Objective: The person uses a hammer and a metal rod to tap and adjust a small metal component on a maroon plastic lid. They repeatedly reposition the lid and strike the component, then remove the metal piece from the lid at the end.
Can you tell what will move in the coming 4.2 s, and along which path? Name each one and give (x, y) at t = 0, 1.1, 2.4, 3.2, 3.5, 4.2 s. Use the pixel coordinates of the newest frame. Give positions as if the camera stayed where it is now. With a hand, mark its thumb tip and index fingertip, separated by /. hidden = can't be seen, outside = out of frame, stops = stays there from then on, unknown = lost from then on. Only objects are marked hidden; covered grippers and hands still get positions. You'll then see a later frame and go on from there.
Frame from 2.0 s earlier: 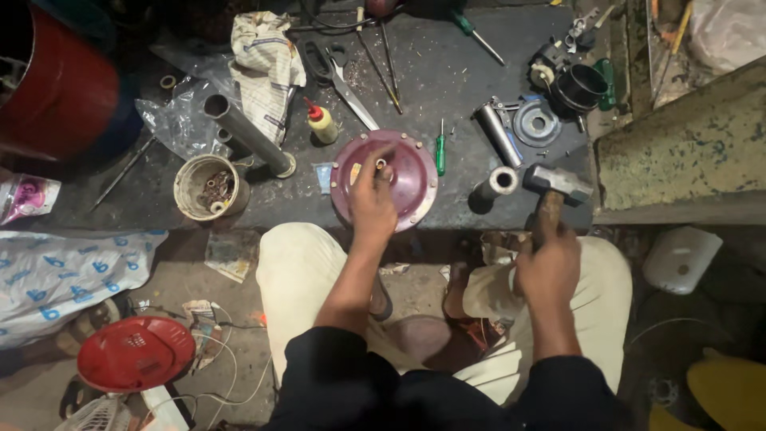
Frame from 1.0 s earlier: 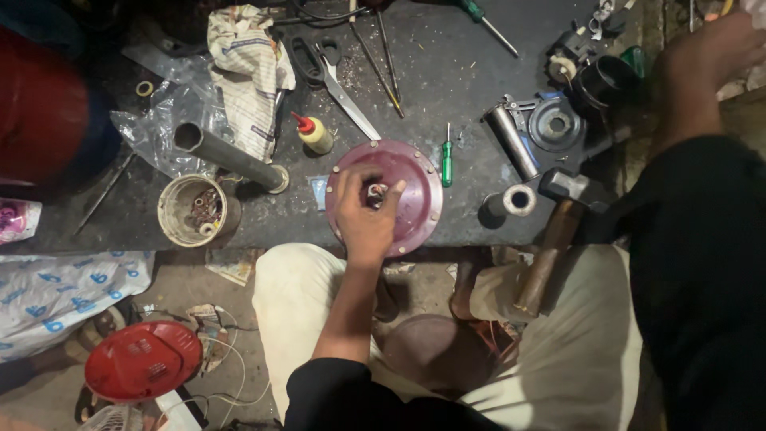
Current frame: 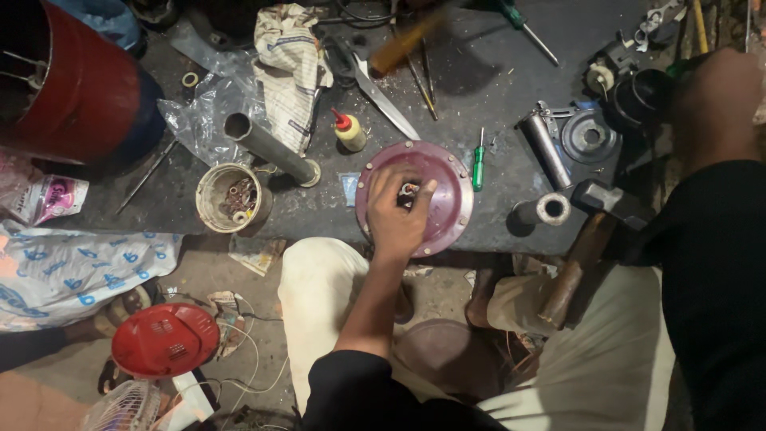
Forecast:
large orange-handled screwdriver: (409, 38) hidden (401, 318) (378, 357) (347, 323) (353, 375)
left hand: (432, 184)/(420, 180) (433, 188)/(379, 155) (430, 182)/(387, 145) stops
right hand: (684, 79)/(706, 71) (529, 37)/(520, 25) (513, 196)/(525, 160) (493, 191)/(510, 154) (433, 187)/(446, 136) (427, 237)/(427, 187)

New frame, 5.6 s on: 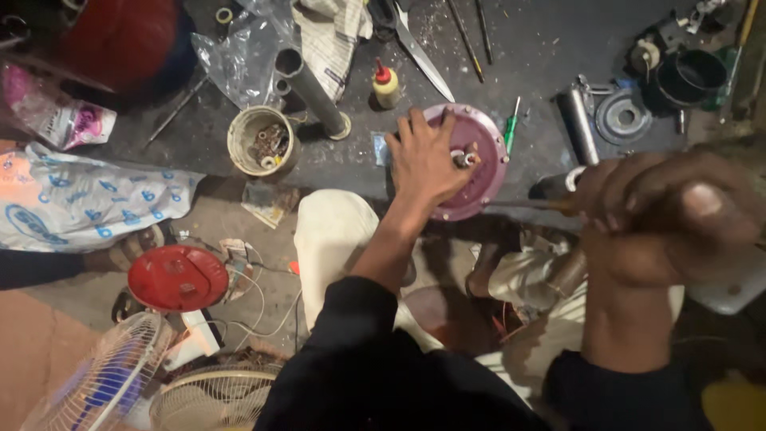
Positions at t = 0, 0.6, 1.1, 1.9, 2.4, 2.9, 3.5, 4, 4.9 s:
large orange-handled screwdriver: (572, 208) (591, 252) (554, 274) (548, 249) (534, 244) (504, 210) (530, 216) (550, 227) (561, 260)
left hand: (476, 159)/(448, 110) (455, 151)/(447, 124) (456, 156)/(447, 138) (462, 161)/(448, 144) (464, 161)/(449, 146) (479, 141)/(462, 125) (472, 143)/(427, 100) (469, 141)/(432, 107) (473, 142)/(413, 106)
right hand: (738, 227)/(645, 202) (734, 323)/(657, 258) (675, 311)/(623, 275) (620, 252)/(610, 223) (605, 241)/(596, 216) (542, 191)/(515, 184) (619, 205)/(569, 201) (575, 244)/(558, 254) (677, 311)/(633, 299)

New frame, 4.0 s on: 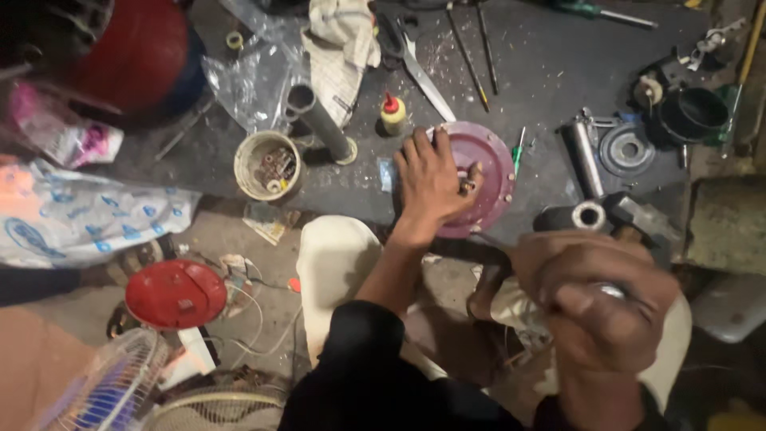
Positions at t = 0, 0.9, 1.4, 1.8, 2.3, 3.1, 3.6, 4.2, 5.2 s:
large orange-handled screwdriver: (563, 273) outside (543, 393) (573, 377) (551, 338) (556, 333) (544, 337) (585, 327) (600, 297)
left hand: (474, 167)/(438, 133) (479, 169)/(420, 130) (461, 165)/(465, 146) (488, 173)/(458, 151) (484, 172)/(469, 152) (484, 171)/(469, 154) (484, 168)/(465, 145) (492, 166)/(449, 118) (490, 167)/(454, 120)
right hand: (589, 295)/(571, 300) (694, 369)/(648, 351) (720, 348)/(673, 336) (694, 291)/(679, 272) (675, 266)/(674, 248) (668, 252)/(659, 248) (618, 218)/(624, 201) (574, 215)/(659, 165) (637, 205)/(614, 208)

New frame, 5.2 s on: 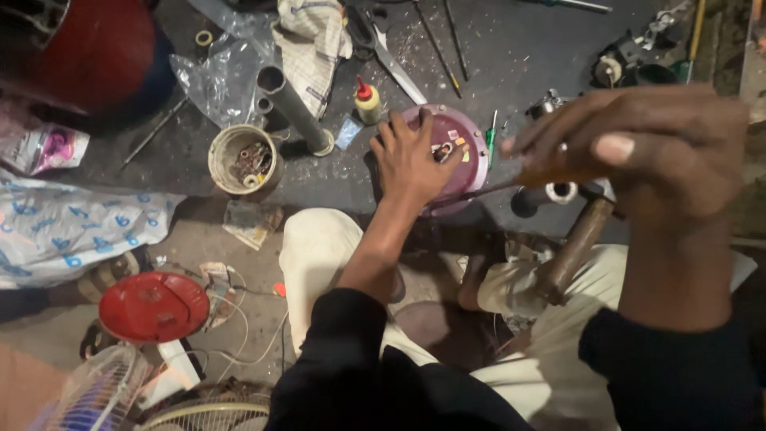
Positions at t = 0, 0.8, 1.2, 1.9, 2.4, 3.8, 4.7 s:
maroon round lid (fan motor housing): (434, 159) (433, 163) (437, 165) (430, 159) (427, 161) (455, 276) (489, 290)
large orange-handled screwdriver: (541, 176) (602, 200) (562, 188) (612, 144) (492, 84) (471, 92) (471, 92)
left hand: (463, 151)/(426, 107) (454, 151)/(427, 115) (453, 153)/(429, 114) (430, 151)/(429, 136) (450, 156)/(424, 137) (458, 179)/(450, 236) (572, 287)/(535, 307)
right hand: (594, 153)/(575, 161) (610, 209)/(568, 221) (630, 204)/(593, 223) (688, 158)/(698, 144) (491, 146)/(492, 120) (469, 227)/(447, 211) (476, 260)/(453, 239)

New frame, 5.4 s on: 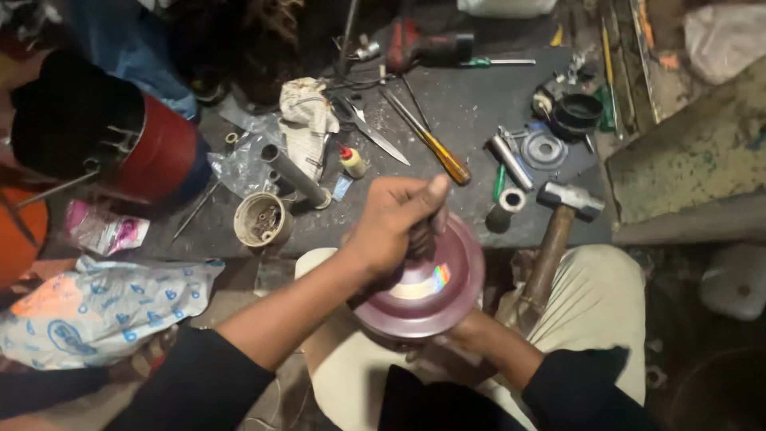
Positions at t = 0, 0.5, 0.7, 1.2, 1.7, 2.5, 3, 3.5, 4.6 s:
maroon round lid (fan motor housing): (418, 275) (440, 248) (463, 264) (456, 266) (406, 215) (412, 212) (408, 213) (415, 217) (465, 253)
wooden-handled hammer: (557, 236) (557, 236) (557, 236) (557, 236) (570, 220) (453, 225) (463, 234) (491, 157) (434, 113)
left hand: (446, 173)/(436, 223) (484, 213)/(474, 247) (496, 236)/(489, 268) (434, 231)/(434, 204) (428, 200)/(451, 191) (444, 203)/(442, 183) (442, 206)/(437, 182) (397, 196)/(418, 185) (435, 210)/(444, 205)
right hand: (422, 290)/(406, 282) (433, 255)/(432, 227) (433, 269)/(442, 223) (492, 236)/(459, 216) (547, 230)/(586, 213) (440, 236)/(455, 211) (454, 247)/(466, 235) (484, 159)/(487, 144) (472, 221)/(451, 207)

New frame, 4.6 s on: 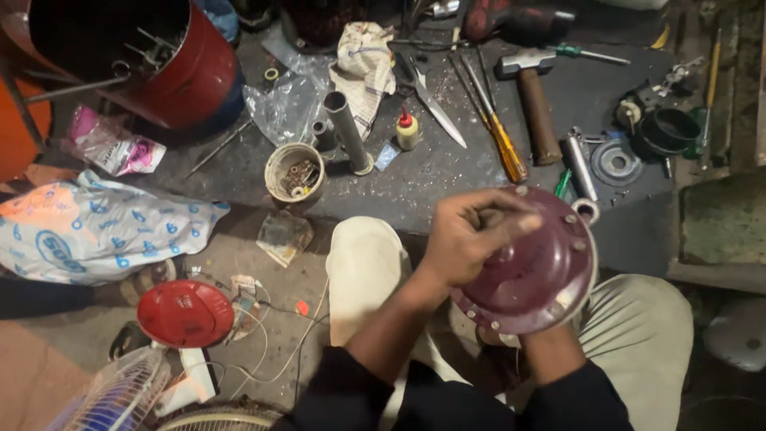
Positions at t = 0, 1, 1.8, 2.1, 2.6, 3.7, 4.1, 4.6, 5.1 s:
maroon round lid (fan motor housing): (524, 260) (477, 215) (500, 283) (469, 204) (466, 184) stops
wooden-handled hammer: (534, 98) (534, 98) (534, 98) (534, 98) (532, 92) (535, 183) (512, 207) (502, 199) (529, 307)
left hand: (519, 210)/(523, 206) (611, 174)/(583, 197) (502, 210)/(503, 228) (501, 158)/(503, 172) (463, 183)/(460, 155) (479, 216)/(436, 152) (467, 211)/(423, 159) (481, 216)/(432, 151) (471, 175)/(474, 151)
right hand: (531, 226)/(506, 205) (462, 240)/(441, 236) (518, 248)/(493, 236) (551, 250)/(528, 241) (523, 107)/(544, 73) (509, 198)/(531, 170) (499, 221)/(512, 191) (494, 204)/(516, 164) (510, 303)/(516, 286)

